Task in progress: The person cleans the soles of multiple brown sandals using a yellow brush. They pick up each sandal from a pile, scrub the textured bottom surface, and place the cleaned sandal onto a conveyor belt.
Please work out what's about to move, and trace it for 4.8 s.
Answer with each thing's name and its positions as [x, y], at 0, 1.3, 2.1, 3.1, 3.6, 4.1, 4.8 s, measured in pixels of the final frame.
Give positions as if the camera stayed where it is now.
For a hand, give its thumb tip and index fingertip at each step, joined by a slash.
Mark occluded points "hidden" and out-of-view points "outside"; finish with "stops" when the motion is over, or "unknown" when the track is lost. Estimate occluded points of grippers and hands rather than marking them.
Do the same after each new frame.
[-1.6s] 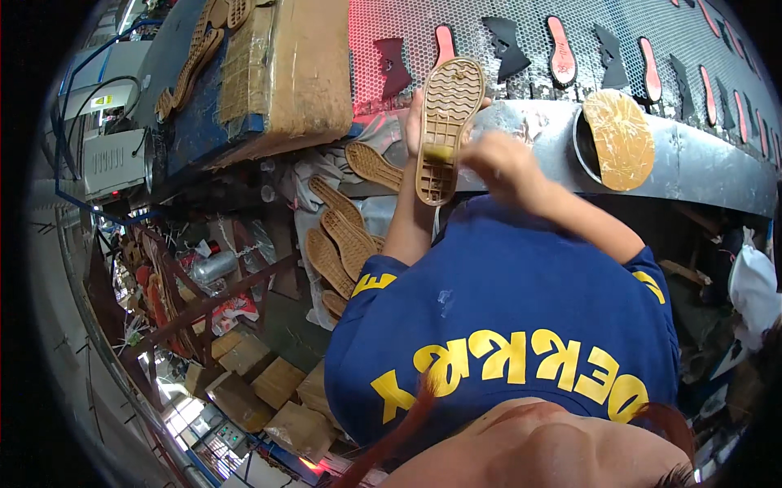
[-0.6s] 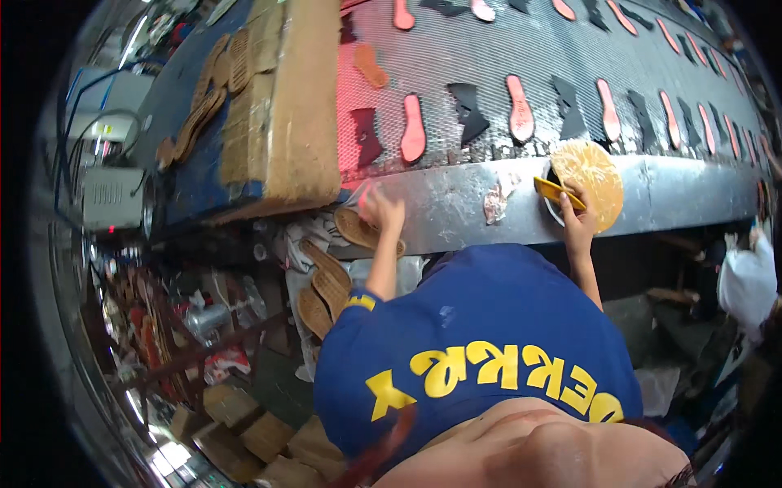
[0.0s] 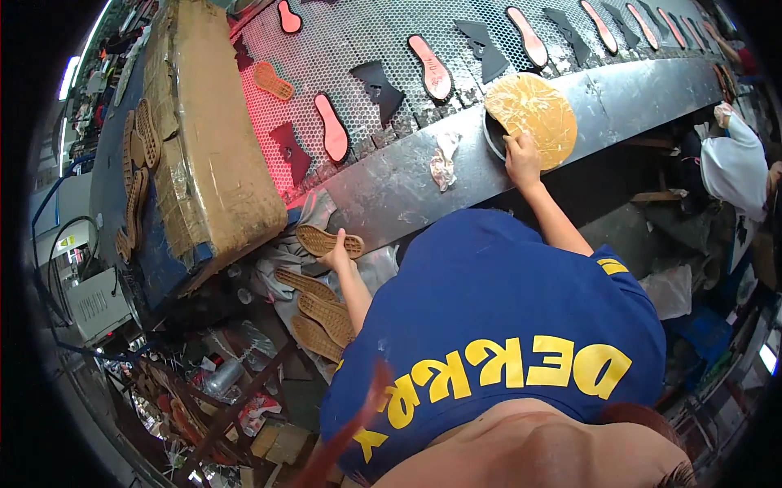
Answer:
yellow brush: [514, 132] [448, 99] [430, 107] [417, 203] [412, 187] [413, 213] [414, 232]
brown rubber sandal sole: [330, 242] [408, 175] [420, 194] [409, 186] [402, 192] [391, 205] [397, 217]
left hand: [340, 231]/[321, 245] [373, 179]/[414, 155] [387, 192]/[424, 171] [352, 182]/[397, 157] [355, 182]/[401, 160] [355, 183]/[404, 162] [358, 171]/[415, 160]
right hand: [508, 145]/[507, 139] [464, 119]/[462, 94] [445, 140]/[447, 109] [442, 221]/[438, 201] [433, 208]/[431, 189] [442, 230]/[439, 216] [450, 240]/[442, 228]

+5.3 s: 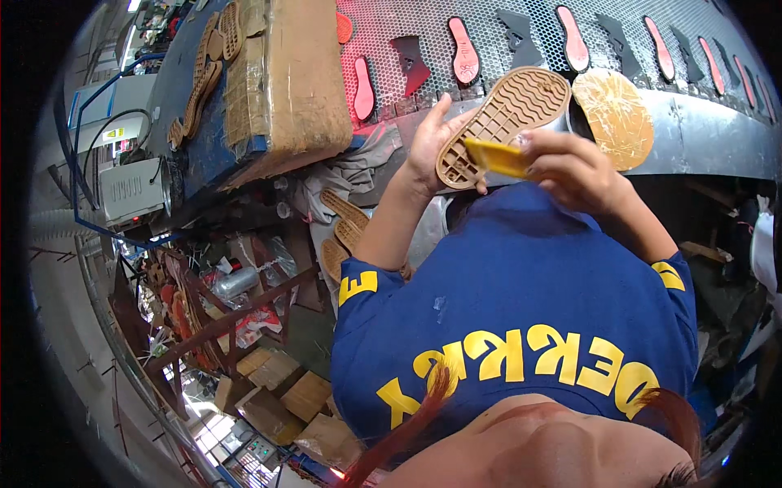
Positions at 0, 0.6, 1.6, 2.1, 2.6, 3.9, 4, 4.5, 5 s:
yellow brush: [499, 157] [591, 135] [528, 113] [498, 124] [520, 113] [475, 139] [468, 144] [460, 157] [468, 154]
brown rubber sandal sole: [501, 124] [401, 132] [423, 145] [423, 163] [422, 162] [431, 149] [438, 145] [464, 131] [468, 134]
left hand: [443, 97]/[503, 109] [454, 144]/[415, 93] [474, 159]/[416, 115] [475, 180]/[417, 133] [473, 175]/[416, 134] [411, 110]/[424, 85] [422, 106]/[430, 82] [510, 134]/[464, 80] [510, 143]/[483, 96]
right hand: [537, 179]/[537, 166] [593, 142]/[591, 134] [532, 170]/[546, 127] [509, 183]/[519, 140] [514, 152]/[534, 120] [483, 195]/[494, 148] [478, 205]/[488, 154] [478, 220]/[484, 168] [477, 213]/[483, 163]

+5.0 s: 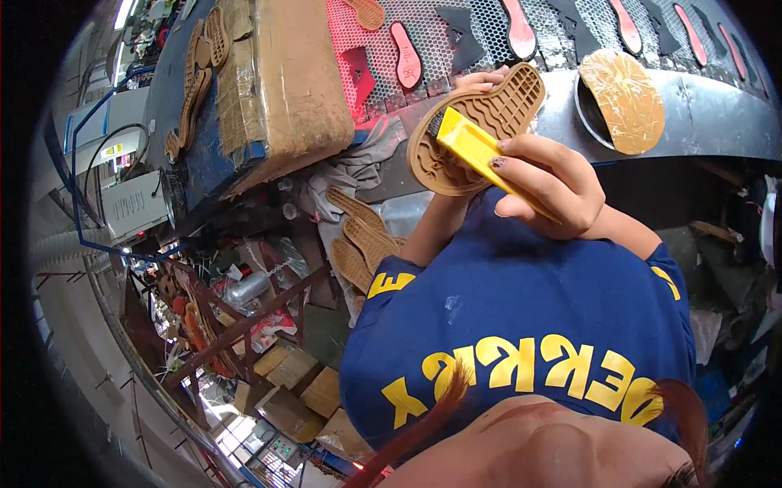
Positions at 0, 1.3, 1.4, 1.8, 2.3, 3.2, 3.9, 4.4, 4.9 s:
yellow brush: [483, 154] [531, 49] [506, 37] [510, 54] [462, 95] [500, 89] [577, 84] [568, 75] [574, 81]
brown rubber sandal sole: [479, 128] [452, 99] [456, 102] [462, 113] [453, 114] [441, 106] [343, 9] stops
left hand: [524, 135]/[492, 86] [407, 79]/[471, 56] [408, 82]/[475, 59] [413, 88]/[485, 73] [405, 95]/[468, 82] [403, 93]/[447, 73] [402, 137]/[374, 142] [374, 212]/[343, 219] [365, 209]/[349, 200]
right hand: [496, 218]/[500, 162] [540, 62]/[537, 40] [523, 52]/[520, 35] [516, 55]/[508, 37] [490, 104]/[474, 94] [509, 93]/[502, 83] [590, 81]/[584, 71] [577, 69]/[572, 59] [585, 73]/[578, 67]

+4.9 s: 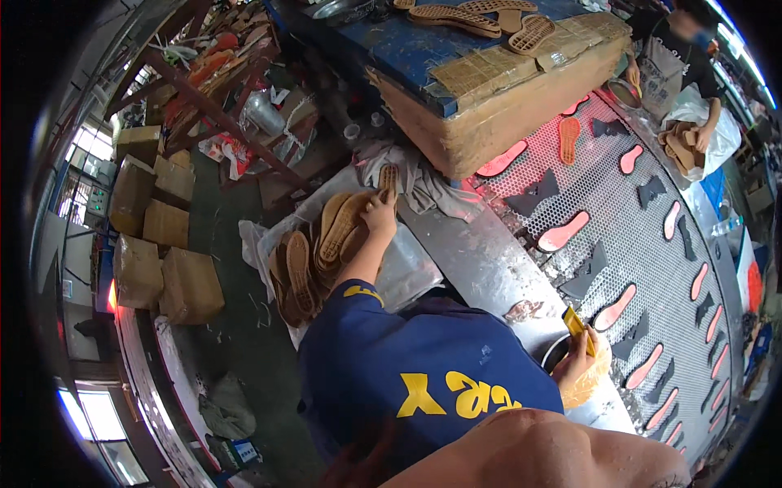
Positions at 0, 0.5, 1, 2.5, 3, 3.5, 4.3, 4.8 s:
yellow brush: [578, 329] [577, 311] [574, 330] [620, 331] [613, 316] [586, 309] [525, 320] [522, 325]
brown rubber sandal sole: [347, 224] [425, 211] [429, 238] [572, 301] [570, 308] [570, 304] [556, 290] [548, 296]
brown rubber sandal sole: hidden [407, 241] [431, 214] [456, 229] stops
brown rubber sandal sole: hidden [443, 235] [419, 251] [456, 254] stops
left hand: [390, 208]/[392, 189] [444, 253]/[454, 225] [405, 252]/[393, 223] [543, 282]/[556, 308] [541, 297]/[553, 312] [541, 280]/[556, 309] [531, 255]/[550, 289] [530, 251]/[550, 292]
right hand: [587, 334]/[589, 327] [585, 312]/[586, 303] [579, 330]/[579, 326] [603, 342]/[618, 338] [594, 322]/[611, 321] [565, 324]/[584, 319] [507, 340]/[526, 332] [509, 343]/[523, 335]

